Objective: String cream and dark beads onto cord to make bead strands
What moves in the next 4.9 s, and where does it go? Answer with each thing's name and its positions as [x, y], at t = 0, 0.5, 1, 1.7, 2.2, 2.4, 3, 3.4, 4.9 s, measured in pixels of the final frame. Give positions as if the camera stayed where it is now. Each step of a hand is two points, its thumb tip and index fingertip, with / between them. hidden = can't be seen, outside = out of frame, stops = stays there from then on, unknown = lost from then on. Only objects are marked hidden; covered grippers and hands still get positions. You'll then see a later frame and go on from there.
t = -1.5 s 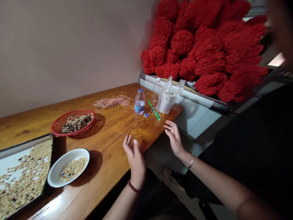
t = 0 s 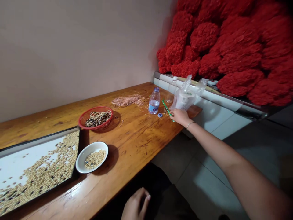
cream and dark bead strand on cord: [167, 112] [166, 113] [164, 128] [163, 125] [167, 116] [167, 116] [172, 124] [170, 132] [165, 141]
left hand: [149, 195]/[150, 201] [157, 196]/[158, 202] [160, 195]/[162, 199] [152, 167]/[153, 167] [155, 132]/[157, 133] [144, 136]/[145, 137] [124, 149]/[125, 150] [108, 166]/[108, 166] [99, 190]/[100, 187]
right hand: [171, 116]/[170, 114] [167, 121]/[167, 121] [155, 144]/[154, 145] [154, 153]/[153, 153] [159, 154]/[157, 154] [160, 152]/[156, 150] [159, 139]/[158, 138] [155, 139]/[153, 137] [165, 130]/[162, 127]

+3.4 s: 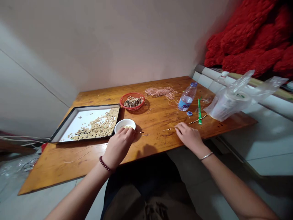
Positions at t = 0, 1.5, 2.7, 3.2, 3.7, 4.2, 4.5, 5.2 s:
cream and dark bead strand on cord: [194, 122] [194, 123] [189, 121] [191, 121] [191, 122] [189, 124] [190, 127] [179, 135]
clear plastic bag with a drink cup: [229, 103] [229, 103] hidden [268, 106] [261, 116] stops
left hand: [134, 135]/[133, 135] [125, 148]/[126, 147] [133, 148]/[136, 145] [131, 147]/[133, 144] [126, 146]/[126, 143] [122, 150]/[123, 145] [112, 149]/[113, 145] [107, 156]/[109, 150]
right hand: [176, 130]/[175, 129] [189, 126]/[187, 122] unknown

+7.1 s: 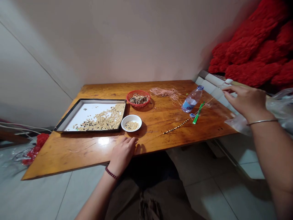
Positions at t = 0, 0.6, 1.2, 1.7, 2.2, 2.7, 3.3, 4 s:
cream and dark bead strand on cord: [177, 127] [177, 127] [174, 128] [174, 127] [174, 128] [156, 132] [154, 128] [154, 129]
left hand: [136, 144]/[137, 142] [147, 138]/[148, 137] [149, 142]/[149, 142] [148, 147]/[150, 145] [145, 138]/[147, 134] [144, 113]/[143, 109] [144, 108]/[145, 105] [149, 117]/[151, 117]
right hand: [226, 92]/[224, 89] [224, 85]/[224, 83] [185, 116]/[187, 119] [185, 117]/[187, 118] [186, 111]/[187, 111] [159, 108]/[155, 110] [150, 112]/[153, 116] [152, 115]/[158, 117]

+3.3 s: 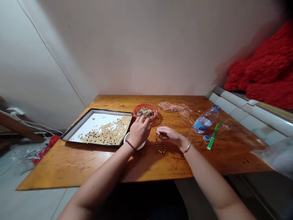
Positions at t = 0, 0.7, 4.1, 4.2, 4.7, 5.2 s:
cream and dark bead strand on cord: [161, 150] [161, 151] [169, 135] [166, 138] [165, 138] [164, 136]
left hand: [151, 125]/[152, 121] [156, 136]/[158, 135] unknown
right hand: [157, 130]/[160, 135] [160, 134]/[166, 137] [168, 123]/[166, 122] [165, 125]/[163, 124] [162, 124]/[157, 126] [161, 123]/[158, 125]

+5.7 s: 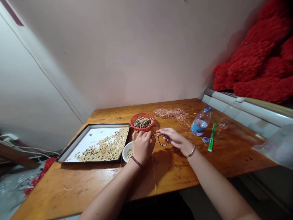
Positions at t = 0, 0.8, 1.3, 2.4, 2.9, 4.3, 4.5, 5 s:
left hand: [154, 136]/[153, 138] [155, 132]/[155, 138] [158, 134]/[157, 140] [158, 138]/[157, 140] [156, 140]/[157, 139] [157, 136]/[159, 141] [156, 135]/[159, 139] [155, 134]/[158, 135]
right hand: [159, 132]/[157, 132] [158, 134]/[157, 136] [158, 134]/[158, 138] [157, 135]/[158, 139] [157, 135]/[159, 138] [158, 135]/[159, 139] [160, 135]/[163, 138] [164, 131]/[168, 134]

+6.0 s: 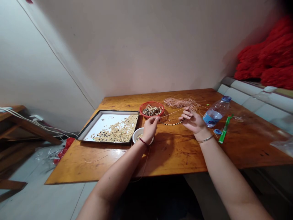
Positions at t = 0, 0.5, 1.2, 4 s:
cream and dark bead strand on cord: [171, 124] [171, 125] [180, 142] [177, 133]
left hand: [159, 117]/[161, 119] [159, 117]/[160, 119] [166, 122]/[166, 125] [161, 119]/[161, 121]
right hand: [187, 108]/[186, 113] [191, 107]/[191, 115] [211, 122]/[220, 132] unknown

